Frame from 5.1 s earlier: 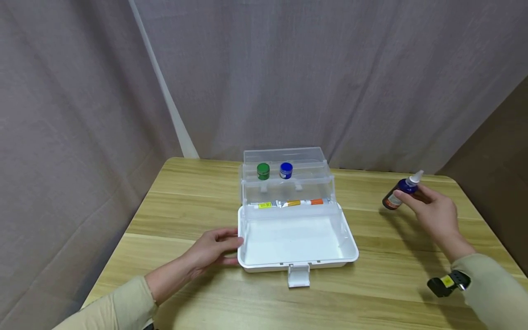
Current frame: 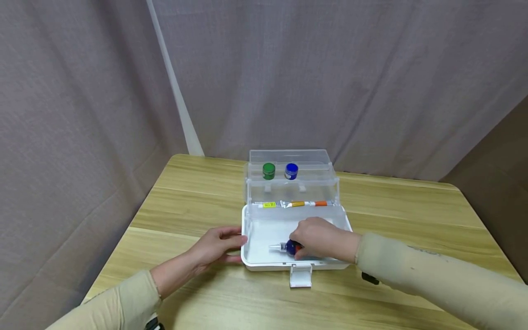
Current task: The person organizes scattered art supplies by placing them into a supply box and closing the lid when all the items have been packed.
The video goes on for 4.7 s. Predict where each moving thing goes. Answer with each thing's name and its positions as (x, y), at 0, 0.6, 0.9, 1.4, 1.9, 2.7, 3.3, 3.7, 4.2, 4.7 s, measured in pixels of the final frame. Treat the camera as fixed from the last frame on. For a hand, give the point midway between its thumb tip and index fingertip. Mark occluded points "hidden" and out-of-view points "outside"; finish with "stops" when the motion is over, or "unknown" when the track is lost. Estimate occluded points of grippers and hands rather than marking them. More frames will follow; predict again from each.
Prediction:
dark blue squeeze bottle with white nozzle: (293, 247) (294, 248) (300, 249) (304, 249) stops
left hand: (255, 234) (255, 234) (255, 234) (255, 234) (255, 234) (255, 233) (255, 234) (253, 227) (247, 203) (244, 180)
right hand: (306, 252) (303, 249) (306, 241) (335, 231) (356, 229) (362, 236) (360, 237) (362, 230) (365, 206) (360, 187)

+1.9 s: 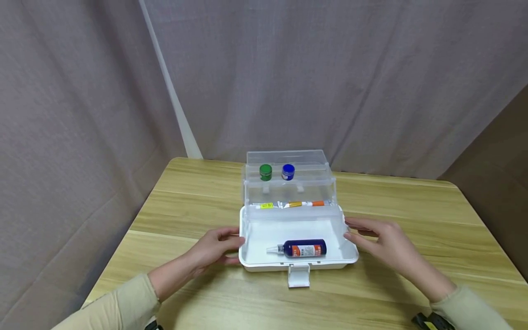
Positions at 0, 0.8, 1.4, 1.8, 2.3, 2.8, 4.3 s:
left hand: (253, 235) (253, 234) (253, 234) (251, 228) (244, 205) (242, 182) (248, 169)
right hand: (353, 228) (359, 235) (358, 236) (359, 229) (362, 205) (356, 187) (342, 170)

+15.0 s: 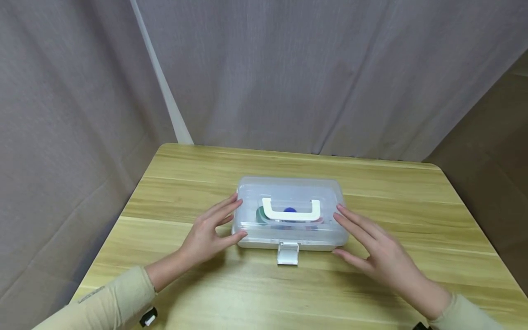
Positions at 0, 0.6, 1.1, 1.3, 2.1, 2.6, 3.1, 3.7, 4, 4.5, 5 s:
right hand: (343, 234) (335, 247) (328, 260) (324, 267) (313, 263) (309, 260) (308, 259) (311, 261) (311, 262) (311, 255) (309, 247)

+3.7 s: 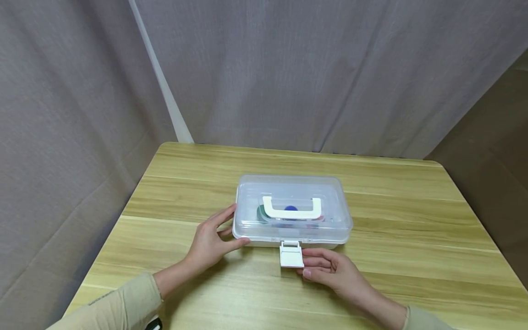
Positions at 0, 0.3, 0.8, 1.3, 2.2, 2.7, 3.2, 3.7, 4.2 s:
right hand: (312, 260) (312, 260) (311, 254) (310, 246) (309, 239) (309, 240) stops

